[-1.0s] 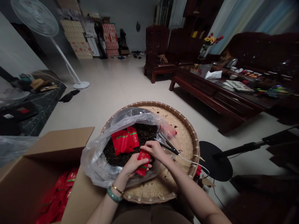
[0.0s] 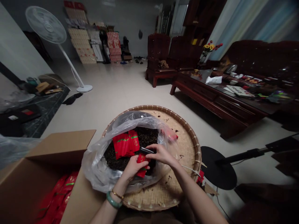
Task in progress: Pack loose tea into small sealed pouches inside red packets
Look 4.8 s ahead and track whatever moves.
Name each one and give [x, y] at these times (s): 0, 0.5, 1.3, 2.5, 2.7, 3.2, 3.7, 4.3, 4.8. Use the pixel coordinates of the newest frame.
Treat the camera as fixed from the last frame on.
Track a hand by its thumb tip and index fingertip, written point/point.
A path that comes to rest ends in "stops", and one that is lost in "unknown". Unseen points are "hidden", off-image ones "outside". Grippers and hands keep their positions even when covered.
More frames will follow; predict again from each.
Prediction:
red tea packet: [142, 166] [144, 163] [143, 166] [143, 169] [136, 163] hidden hidden hidden hidden
black handheld heat sealer: [149, 151] [155, 144] [149, 151] [170, 153] stops
red tea packet: [134, 141] [134, 141] [134, 141] [134, 141] [134, 141] [134, 141] [132, 140] [147, 152] [143, 159]
left hand: [150, 162]/[147, 159] [150, 165]/[148, 161] [151, 165]/[148, 162] [151, 170]/[148, 168] [139, 164]/[138, 160] [116, 153]/[113, 146] [131, 151]/[127, 146] [144, 159]/[143, 151] [143, 158]/[142, 158]
right hand: [146, 157]/[144, 149] [150, 148]/[149, 142] [147, 155]/[145, 150] [141, 153]/[144, 158] [148, 141]/[143, 147] [135, 151]/[134, 146] [139, 148]/[137, 146] [149, 150]/[144, 150] [150, 151]/[147, 143]

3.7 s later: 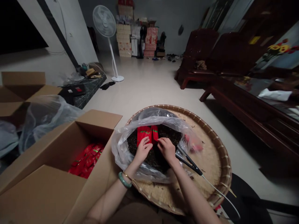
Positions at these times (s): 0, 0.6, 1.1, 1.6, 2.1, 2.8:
red tea packet: [155, 134] [169, 150] [163, 155] [163, 158] [162, 156] [163, 154]
left hand: [153, 144]/[149, 137] [165, 156]/[165, 148] [163, 154]/[162, 154] [166, 156]/[163, 154] [163, 156]/[160, 155] [155, 149]/[160, 148]
right hand: [160, 143]/[157, 141] [172, 149]/[168, 147] [173, 150]/[171, 142] [170, 152]/[169, 144] [170, 153]/[167, 153] [166, 155]/[161, 154]

